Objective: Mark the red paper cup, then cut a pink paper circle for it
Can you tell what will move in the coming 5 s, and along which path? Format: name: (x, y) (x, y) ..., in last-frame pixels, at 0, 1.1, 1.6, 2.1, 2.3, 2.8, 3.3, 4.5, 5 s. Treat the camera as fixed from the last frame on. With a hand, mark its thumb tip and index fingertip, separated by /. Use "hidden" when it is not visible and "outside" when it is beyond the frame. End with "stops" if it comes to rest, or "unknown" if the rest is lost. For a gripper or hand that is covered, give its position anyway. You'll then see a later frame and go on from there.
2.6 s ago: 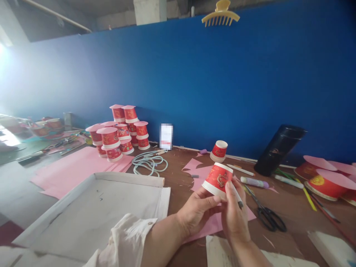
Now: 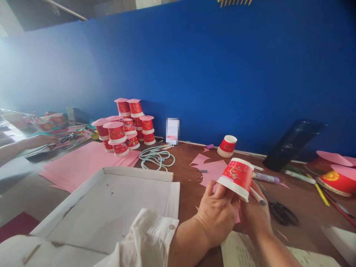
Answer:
red paper cup: (237, 178) (233, 176) (217, 169) (217, 166) (216, 166) (222, 169) (217, 176) stops
white marker pen: (256, 196) (256, 194) (247, 192) (245, 192) (248, 191) (248, 182) (236, 186) (246, 199) (243, 197)
left hand: (236, 203)/(240, 193) (234, 206)/(240, 190) (224, 181)/(226, 182) (212, 173)/(214, 172) (211, 173)/(212, 172) (225, 180)/(225, 178) (221, 177)/(224, 176) (219, 175)/(218, 176) (219, 176)/(218, 175)
right hand: (238, 180)/(235, 177) (241, 178)/(240, 178) (233, 178)/(232, 173) (232, 180)/(231, 172) (237, 179)/(236, 168) (237, 172)/(239, 167) (224, 176)/(226, 170) (228, 187)/(228, 181) (227, 187)/(226, 181)

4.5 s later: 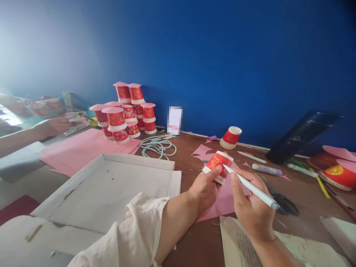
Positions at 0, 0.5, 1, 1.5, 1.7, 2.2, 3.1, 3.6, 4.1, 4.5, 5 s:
white marker pen: (251, 188) (249, 186) (248, 185) (249, 185) (250, 185) (251, 185) (254, 184) (260, 186) (255, 186) stops

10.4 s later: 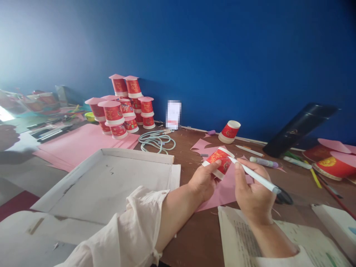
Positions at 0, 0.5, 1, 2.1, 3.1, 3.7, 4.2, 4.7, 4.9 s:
left hand: (223, 159)/(222, 158) (223, 159)/(221, 159) (222, 159)/(222, 159) (222, 159)/(221, 160) (222, 159)/(220, 160) (222, 159)/(221, 161) (221, 160)/(221, 160) (218, 158)/(219, 158) (215, 156)/(218, 155)

